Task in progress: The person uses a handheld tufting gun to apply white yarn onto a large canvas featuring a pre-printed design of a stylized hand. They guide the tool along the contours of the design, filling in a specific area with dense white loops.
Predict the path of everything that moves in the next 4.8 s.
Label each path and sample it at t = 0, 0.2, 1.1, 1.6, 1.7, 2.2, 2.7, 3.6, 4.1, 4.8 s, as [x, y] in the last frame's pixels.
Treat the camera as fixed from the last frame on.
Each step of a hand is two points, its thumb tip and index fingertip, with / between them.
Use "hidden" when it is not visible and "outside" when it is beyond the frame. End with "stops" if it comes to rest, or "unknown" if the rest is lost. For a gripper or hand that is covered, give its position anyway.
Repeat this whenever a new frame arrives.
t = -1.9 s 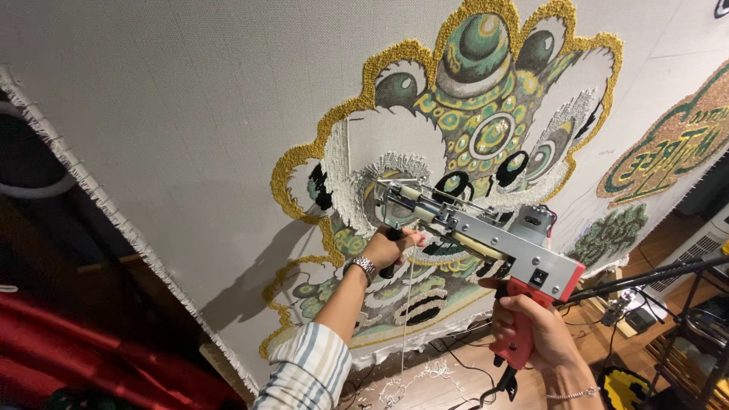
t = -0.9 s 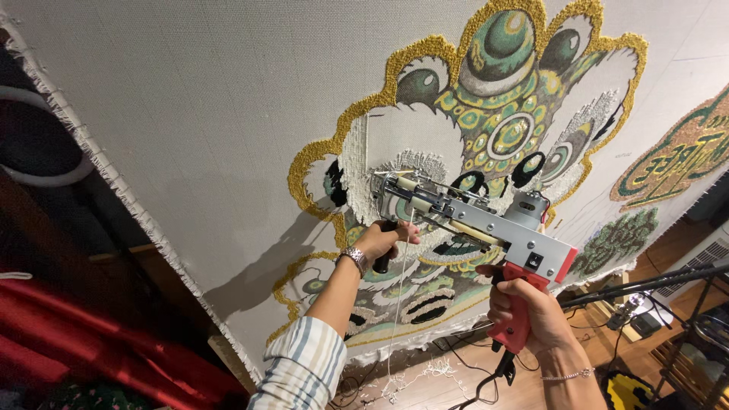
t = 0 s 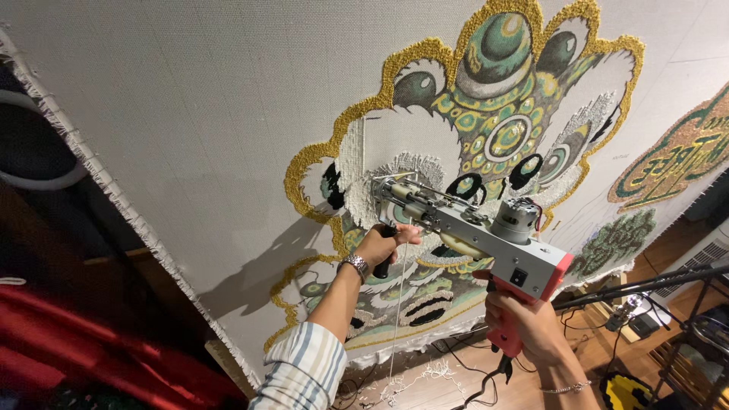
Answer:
red and silver tufting gun: [483, 236] [482, 233] [477, 225] [451, 214] [444, 211] [428, 210] [431, 206] [434, 191] [438, 186] [442, 176]
white yarn strand: [399, 302] [397, 301] [394, 294] [392, 285] [391, 285] [390, 280] [396, 273] [392, 268] [390, 269] [404, 265]
left hand: [415, 230]/[413, 234] [414, 227]/[412, 232] [411, 219]/[407, 227] [389, 217]/[378, 214] [378, 216]/[365, 219] [338, 203]/[329, 201] [339, 192]/[332, 192] [335, 182]/[329, 181] [336, 176]/[329, 167] [334, 166]/[326, 165]
right hand: [491, 297]/[478, 276] [490, 294]/[475, 274] [484, 283]/[469, 265] [454, 266]/[447, 250] [448, 262]/[441, 248] [431, 254]/[430, 253] [431, 251]/[429, 247] [432, 236]/[434, 234] [436, 233]/[438, 232] [438, 226]/[441, 226]

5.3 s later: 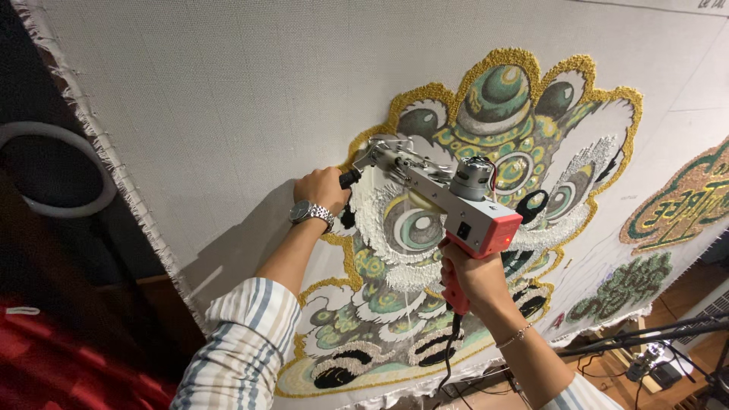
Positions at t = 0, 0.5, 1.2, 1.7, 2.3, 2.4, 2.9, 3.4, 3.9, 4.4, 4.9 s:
red and silver tufting gun: [449, 202] [453, 195] [461, 198] [489, 209] [512, 236] [505, 243] [487, 249] [481, 243] [477, 243] [453, 242] [433, 242]
white yarn strand: [408, 285] [401, 286] [417, 285] [393, 299] [417, 321] [415, 325] [393, 329] [395, 324] [392, 323] [397, 315] [390, 315]
left hand: [346, 192]/[338, 189] [347, 186]/[339, 183] [354, 192]/[345, 190] [421, 213]/[419, 204] [426, 245]/[431, 245] [420, 253]/[427, 256] [413, 269]/[415, 273] [407, 266]/[410, 271] [409, 261]/[407, 265] [387, 250]/[376, 257] [346, 234]/[339, 230]
right hand: [443, 249]/[447, 250] [448, 245]/[448, 240] [454, 248]/[452, 243] [494, 268]/[481, 249] [525, 297]/[504, 279] [518, 301]/[498, 284] [500, 303]/[482, 290] [491, 295]/[475, 283] [486, 293]/[471, 281] [456, 289]/[448, 277] [435, 285]/[434, 283]

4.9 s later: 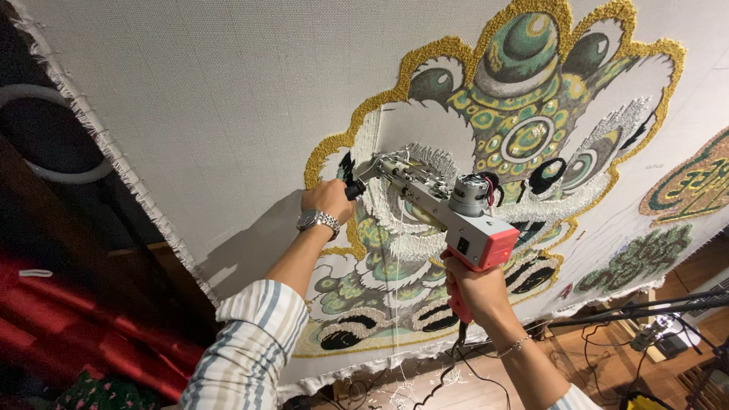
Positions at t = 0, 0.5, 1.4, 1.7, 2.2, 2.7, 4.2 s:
red and silver tufting gun: [447, 214] [448, 210] [457, 194] [459, 193] [465, 181] [468, 172] [536, 179]
white yarn strand: [398, 290] [403, 291] [423, 278] [428, 276] [430, 273] [436, 272] [417, 279]
left hand: [352, 205]/[345, 200] [351, 196]/[346, 193] [353, 184]/[347, 182] [353, 184]/[347, 183] [353, 172]/[346, 168] [356, 163]/[344, 161] [446, 188]/[450, 189]
right hand: [447, 262]/[446, 259] [447, 258]/[447, 256] [455, 245]/[454, 239] [456, 242]/[458, 239] [460, 234]/[461, 230] [464, 225]/[467, 223] [554, 249]/[530, 229]

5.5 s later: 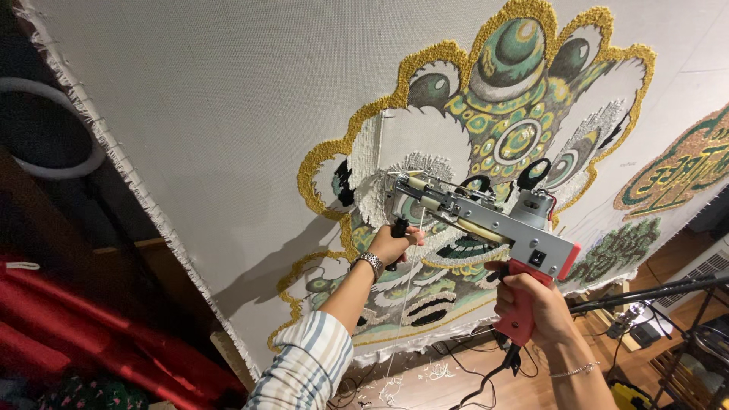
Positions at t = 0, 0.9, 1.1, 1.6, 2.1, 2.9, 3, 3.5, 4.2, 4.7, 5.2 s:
red and silver tufting gun: [497, 224] [492, 221] [486, 216] [482, 213] [482, 212] [447, 210] [445, 211] [448, 207] [443, 209] [437, 221] [435, 215]
white yarn strand: [406, 298] [398, 296] [399, 297] [394, 296] [394, 294] [382, 283] [381, 281] [381, 274] [400, 273] [399, 279] [400, 270]
left hand: [421, 234]/[420, 236] [418, 227]/[415, 231] [415, 223]/[412, 229] [410, 229]/[410, 232] [411, 233]/[408, 236] [369, 200]/[356, 202] [362, 197]/[350, 192] [357, 199]/[351, 196] [353, 198]/[344, 194] stops
right hand: [510, 280]/[489, 267] [501, 274]/[481, 262] [495, 269]/[478, 257] [490, 264]/[477, 253] [489, 265]/[475, 253] [468, 247]/[472, 227] [471, 248]/[471, 221] [476, 241]/[472, 217] [465, 247]/[469, 230] [439, 264]/[435, 257] [438, 259]/[436, 257]

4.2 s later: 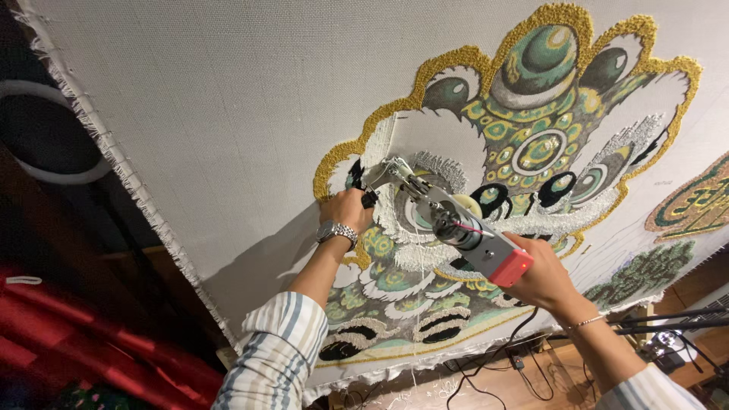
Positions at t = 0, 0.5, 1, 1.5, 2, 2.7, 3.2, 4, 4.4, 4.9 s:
red and silver tufting gun: [469, 228] [462, 240] [461, 234] [465, 231] [470, 217] [479, 196] [484, 187] [504, 195] [586, 223] [583, 265]
white yarn strand: [419, 294] [418, 300] [420, 290] [445, 295] [455, 289] [463, 286] [457, 284] [479, 284] [478, 308] [480, 349]
left hand: [373, 210]/[364, 205] [370, 214]/[362, 200] [370, 210]/[363, 201] [371, 204]/[364, 194] [370, 190]/[366, 186] [376, 173]/[370, 170] [378, 164]/[371, 158] [412, 172]/[400, 175] [491, 205]/[494, 207] [481, 271]/[485, 271]
right hand: [492, 272]/[497, 254] [463, 288]/[459, 280] [462, 283]/[460, 280] [464, 278]/[462, 274] [467, 268]/[465, 264] [474, 252]/[473, 245] [479, 242]/[479, 237] [501, 259]/[491, 232] [603, 299]/[575, 270] [666, 330]/[598, 317]

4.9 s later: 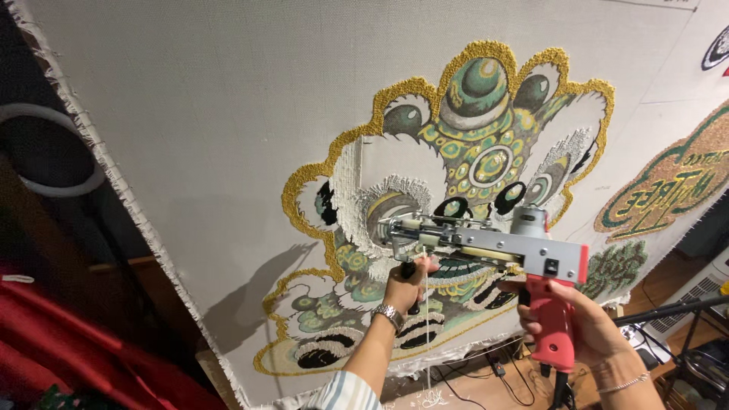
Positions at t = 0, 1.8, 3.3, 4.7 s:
red and silver tufting gun: [503, 244] [321, 324] [473, 274] [484, 245]
white yarn strand: [427, 325] hidden hidden [386, 309]
left hand: [427, 259]/[433, 260] [276, 331]/[276, 346] [390, 284]/[392, 288] [403, 247]/[405, 252]

